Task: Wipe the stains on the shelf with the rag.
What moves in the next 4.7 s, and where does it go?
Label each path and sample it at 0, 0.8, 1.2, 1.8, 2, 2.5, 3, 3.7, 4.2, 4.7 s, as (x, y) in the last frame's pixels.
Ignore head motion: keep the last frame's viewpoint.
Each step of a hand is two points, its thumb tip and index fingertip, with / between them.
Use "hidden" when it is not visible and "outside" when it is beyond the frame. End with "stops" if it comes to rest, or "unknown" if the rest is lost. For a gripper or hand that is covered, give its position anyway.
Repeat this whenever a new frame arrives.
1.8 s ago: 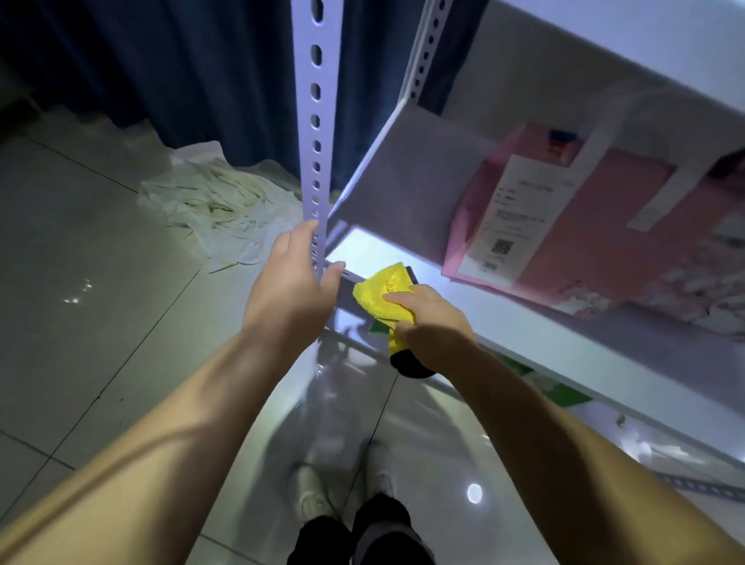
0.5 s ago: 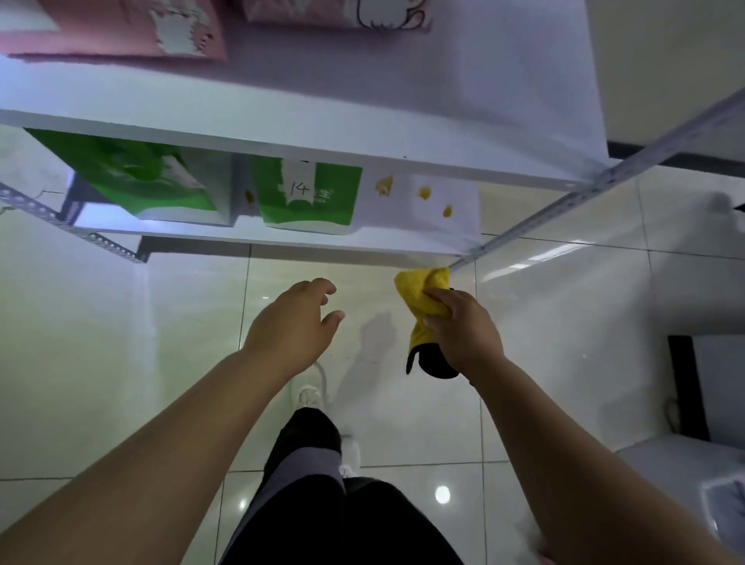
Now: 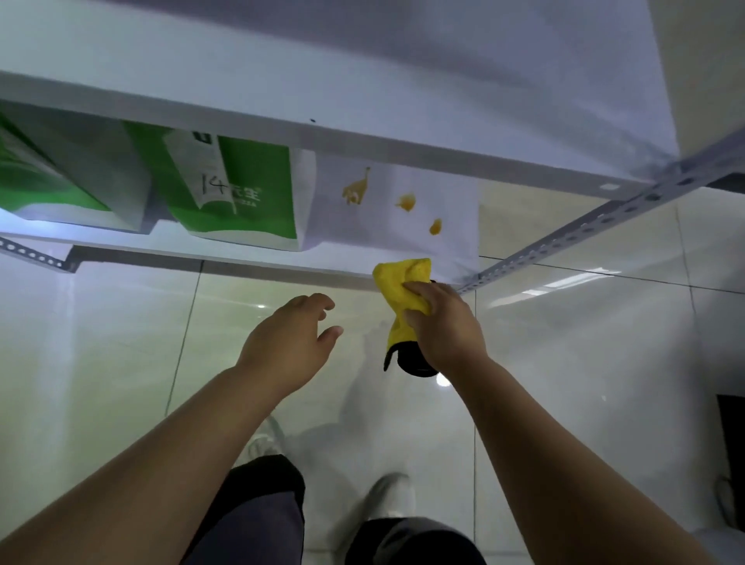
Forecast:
yellow rag with black trim: (405, 305) (404, 262) (440, 234) (407, 220) (410, 192) (403, 204) (377, 224) (349, 206) (348, 206) (383, 214)
left hand: (339, 322)/(332, 300) (361, 268)/(361, 263) (362, 265)/(359, 263) (360, 265)/(359, 259) (359, 265)/(357, 254) (352, 266)/(344, 254) (350, 265)/(342, 254) (350, 263)/(342, 259) (351, 263)/(341, 256) (360, 262)/(340, 258)
right hand: (410, 306)/(407, 277) (401, 271)/(402, 248) (435, 243)/(452, 225) (416, 234)/(414, 203) (415, 205)/(416, 175) (412, 216)/(410, 187) (391, 236)/(378, 209) (357, 213)/(347, 192) (363, 212)/(346, 191) (390, 224)/(385, 198)

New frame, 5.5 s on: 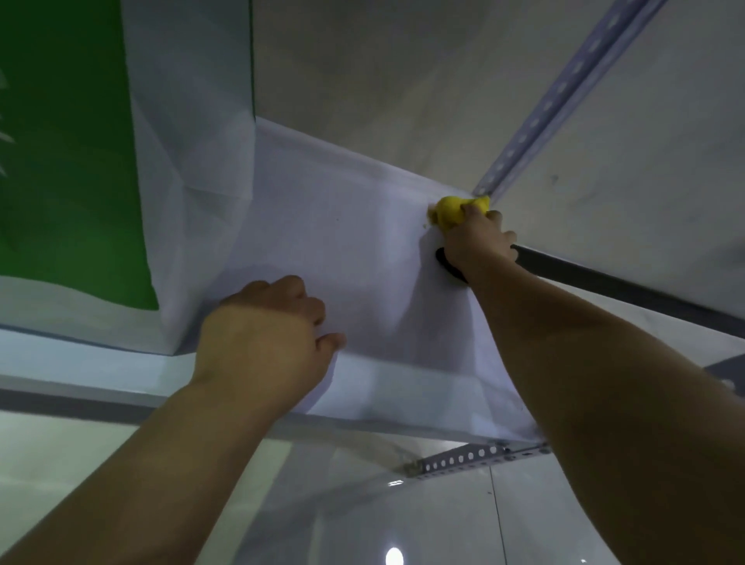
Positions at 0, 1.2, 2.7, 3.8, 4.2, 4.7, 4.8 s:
yellow rag with black trim: (458, 214) (337, 206) (427, 342) (427, 342) (449, 348) (380, 314) (363, 330)
green pizza bag marked 14: (105, 151) (105, 151) (105, 151) (259, 47) (230, 62) stops
left hand: (328, 349)/(299, 344) (326, 349)/(302, 350) outside (50, 199)/(61, 124) (77, 204)/(63, 160) (128, 287)/(137, 250) (108, 325)/(121, 285)
right hand: (446, 240)/(473, 210) (342, 228)/(332, 188) (141, 324)/(219, 248) (310, 225)/(332, 215) (360, 289)/(374, 257) (368, 328)/(390, 279) (353, 340)/(379, 295)

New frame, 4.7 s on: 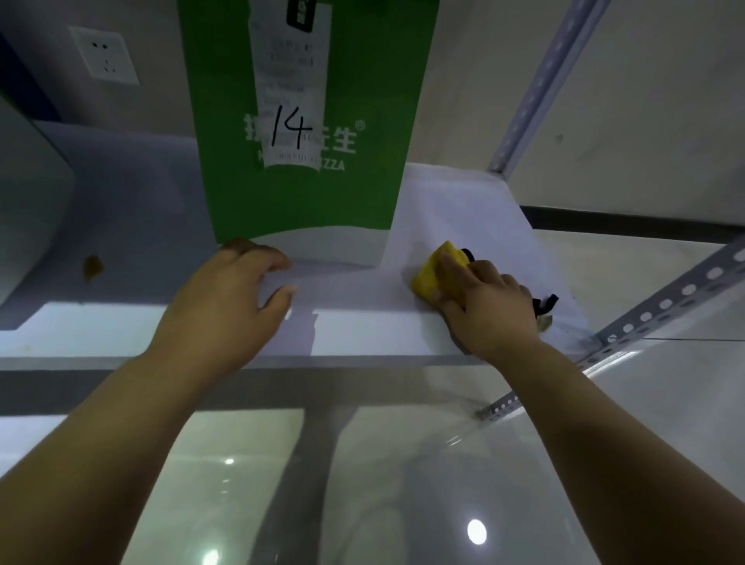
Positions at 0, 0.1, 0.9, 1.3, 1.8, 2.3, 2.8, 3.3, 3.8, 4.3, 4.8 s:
yellow rag with black trim: (445, 277) (436, 290) (79, 312) (26, 302) (45, 255) (35, 253) (80, 267) outside outside stops
green Mister Pizza bag with handles: (29, 198) (29, 198) (29, 198) (29, 198) (29, 198) (29, 198) (29, 198) (29, 198) (29, 198) outside outside
left hand: (289, 285)/(285, 261) (287, 309)/(284, 285) (25, 369)/(36, 356) (9, 361)/(28, 357) (14, 362)/(11, 371) (5, 344)/(30, 342) (10, 351)/(20, 357) outside outside outside outside
right hand: (437, 290)/(444, 252) (429, 300)/(439, 265) (121, 294)/(140, 251) (69, 296)/(89, 252) (80, 255)/(107, 241) (80, 249)/(106, 240) (117, 258)/(137, 246) (42, 267)/(61, 230) outside (13, 138)/(20, 117) (61, 132)/(80, 115)

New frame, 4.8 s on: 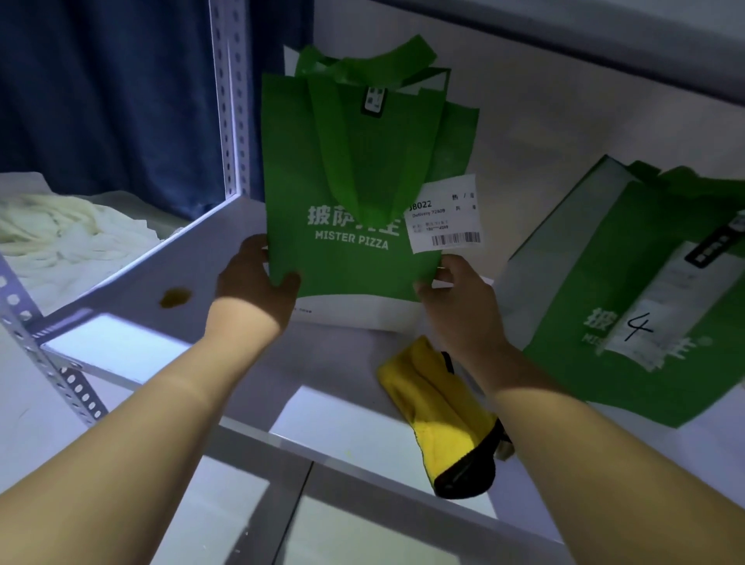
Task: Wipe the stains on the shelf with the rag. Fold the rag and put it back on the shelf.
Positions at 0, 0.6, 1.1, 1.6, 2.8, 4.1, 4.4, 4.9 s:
yellow rag with black trim: (443, 417) (423, 401) (428, 433) (410, 440) (51, 287) (43, 314) (109, 382) hidden
green Mister Pizza bag with handles: (363, 198) (348, 206) stops
left hand: (293, 269)/(275, 244) (288, 365)/(279, 349) (246, 421)/(256, 432) (253, 410)/(260, 416) (95, 373)/(85, 363) (70, 414)/(71, 388) (48, 482)/(59, 455) unknown
right hand: (419, 277)/(426, 262) (407, 407)/(398, 365) (398, 447)/(373, 414) (387, 460)/(360, 426) (144, 309)/(137, 288) (135, 333)/(121, 311) (201, 404)/(190, 380) unknown

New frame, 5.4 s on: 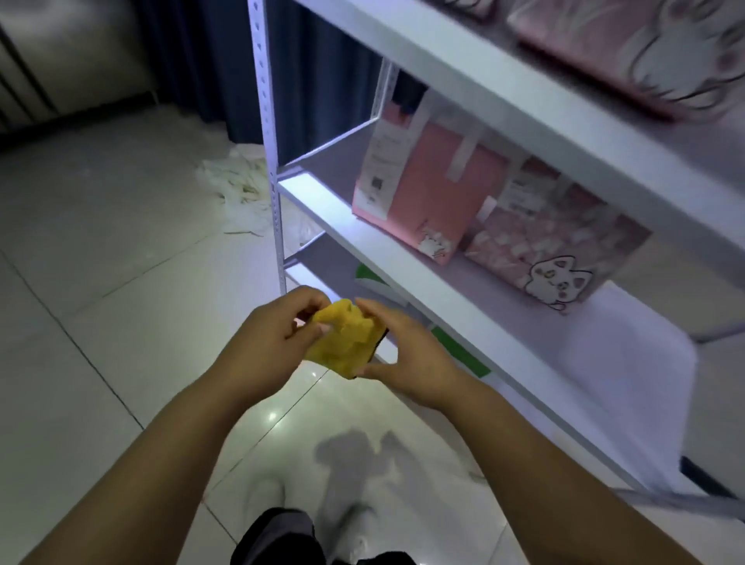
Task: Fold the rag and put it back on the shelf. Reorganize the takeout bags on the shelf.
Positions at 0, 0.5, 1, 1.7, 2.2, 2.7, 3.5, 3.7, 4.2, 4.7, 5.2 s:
yellow rag with black trim: (346, 338) (378, 328) (563, 340) outside outside outside outside outside outside stops
left hand: (328, 321)/(335, 321) (310, 269)/(343, 271) (645, 149)/(602, 100) outside unknown
right hand: (352, 372)/(353, 300) (408, 339)/(428, 299) outside unknown

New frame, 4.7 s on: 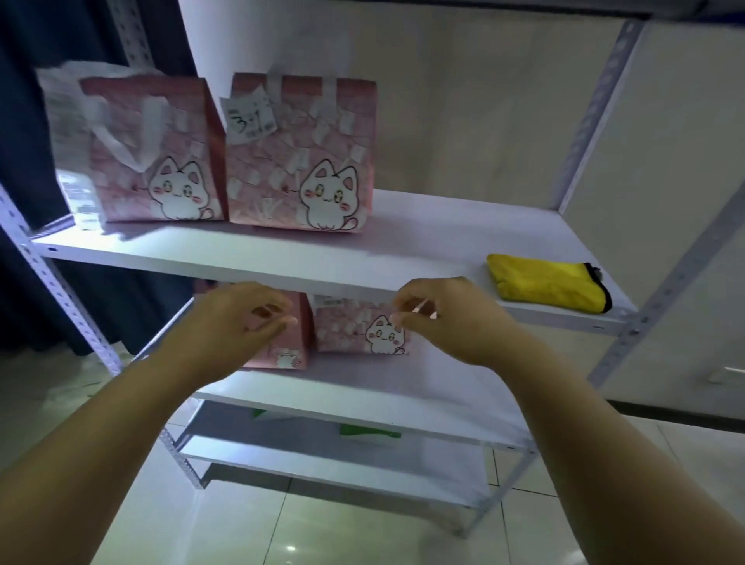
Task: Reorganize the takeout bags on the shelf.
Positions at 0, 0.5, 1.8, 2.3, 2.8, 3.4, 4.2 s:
left hand: (294, 319)/(295, 307) (107, 260)/(116, 242) outside outside outside outside outside
right hand: (391, 314)/(391, 312) (258, 223)/(265, 231) outside outside outside outside outside

